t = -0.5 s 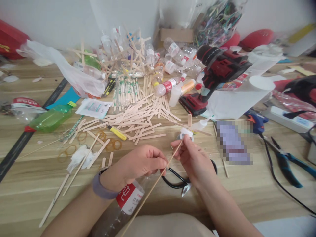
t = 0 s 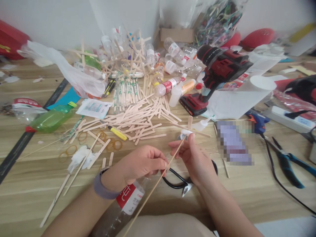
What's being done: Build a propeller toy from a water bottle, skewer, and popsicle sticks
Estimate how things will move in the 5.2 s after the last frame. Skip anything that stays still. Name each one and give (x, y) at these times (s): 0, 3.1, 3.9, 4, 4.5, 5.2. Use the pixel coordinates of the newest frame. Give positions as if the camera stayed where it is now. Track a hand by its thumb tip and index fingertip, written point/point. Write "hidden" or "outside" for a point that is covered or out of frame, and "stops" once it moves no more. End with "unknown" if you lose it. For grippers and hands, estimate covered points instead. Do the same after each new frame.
white bottle cap: (186, 134) hidden (189, 128) stops
right hand: (190, 132)/(169, 145) (117, 110)/(124, 118) (173, 144)/(180, 161) stops

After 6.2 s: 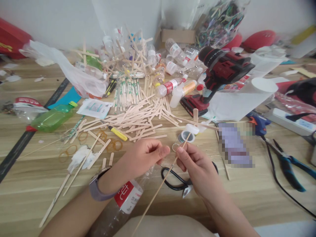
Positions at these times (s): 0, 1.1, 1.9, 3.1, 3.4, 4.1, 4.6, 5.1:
white bottle cap: (192, 129) (187, 136) (187, 141) stops
left hand: (171, 149)/(161, 164) (173, 165)/(167, 171) (176, 166)/(169, 171) (176, 167)/(169, 172) (176, 166)/(169, 172) (178, 167)/(170, 173) stops

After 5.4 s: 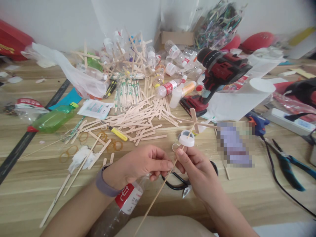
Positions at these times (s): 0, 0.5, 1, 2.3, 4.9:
wooden skewer with popsicle-stick propeller: (166, 178) (167, 178) (167, 177) (163, 144) (127, 180)
white bottle cap: (187, 141) (188, 140) (187, 140) (190, 123) (142, 136)
left hand: (178, 166)/(169, 172) (181, 163)/(168, 172) (177, 165)/(169, 172) (137, 198)/(139, 174) unknown
right hand: (177, 148)/(178, 163) (179, 147)/(181, 163) (177, 147)/(179, 162) (178, 122)/(180, 135) (134, 145)/(127, 151)

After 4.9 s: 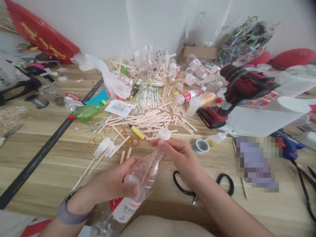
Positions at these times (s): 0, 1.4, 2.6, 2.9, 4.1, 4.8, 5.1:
clear water bottle with red and white label: hidden (132, 182) (128, 174) (128, 176) (138, 178) (141, 170) (141, 171)
wooden skewer with popsicle-stick propeller: (149, 169) (141, 165) (133, 154) (134, 155) (153, 161) (157, 152) (157, 153)
white bottle cap: (164, 134) (153, 127) (140, 120) (143, 122) (170, 136) (173, 130) (173, 131)
right hand: (158, 141)/(149, 145) (155, 184)/(147, 174) (205, 224)/(207, 228) (215, 215)/(198, 190) (167, 127)/(161, 130) (170, 122)/(162, 123) (171, 122)/(163, 123)

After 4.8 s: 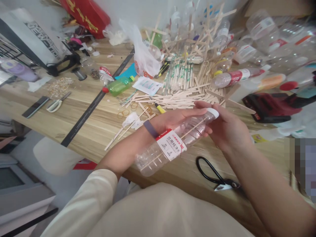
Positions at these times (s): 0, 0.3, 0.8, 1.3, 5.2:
clear water bottle with red and white label: (172, 144) (173, 145) (172, 145) (171, 146) (210, 152)
wooden skewer with popsicle-stick propeller: (186, 134) (186, 134) (186, 134) (185, 135) (226, 147)
left hand: (206, 111)/(213, 124) (207, 111)/(213, 124) (208, 111)/(214, 124) (208, 110)/(214, 123) (192, 168)/(192, 171)
right hand: (211, 103)/(199, 103) (213, 103)/(200, 103) (214, 103)/(200, 103) (213, 101)/(196, 104) (275, 103)/(264, 116)

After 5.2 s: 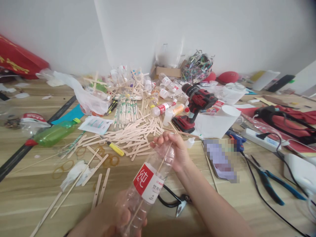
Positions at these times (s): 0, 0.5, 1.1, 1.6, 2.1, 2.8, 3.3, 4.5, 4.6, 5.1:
clear water bottle with red and white label: (148, 185) (149, 183) (149, 189) (149, 207) (135, 187) (132, 176) (133, 164) (142, 158) (141, 159) (123, 160)
wooden skewer with popsicle-stick propeller: (157, 174) (158, 169) (157, 175) (151, 208) (132, 204) (133, 175) (134, 169) (140, 167) (139, 169) (121, 175)
white bottle cap: hidden hidden hidden (172, 143) (150, 135) (148, 126) (146, 127) (155, 131) (154, 131) (136, 127)
left hand: (133, 215)/(146, 210) (136, 216)/(149, 197) (133, 215)/(148, 202) outside/(156, 193) (141, 207)/(139, 181) (140, 195)/(133, 162) (140, 170)/(131, 155) (145, 163)/(134, 149) (145, 163)/(135, 150) (125, 162)/(117, 152)
right hand: (168, 134)/(169, 141) (166, 133)/(169, 139) (170, 134)/(171, 140) (166, 135)/(168, 144) (157, 226)/(144, 207) (197, 209)/(177, 199) (196, 194)/(181, 192) (178, 169)/(174, 166) (173, 170)/(169, 162) (165, 175)/(159, 172)

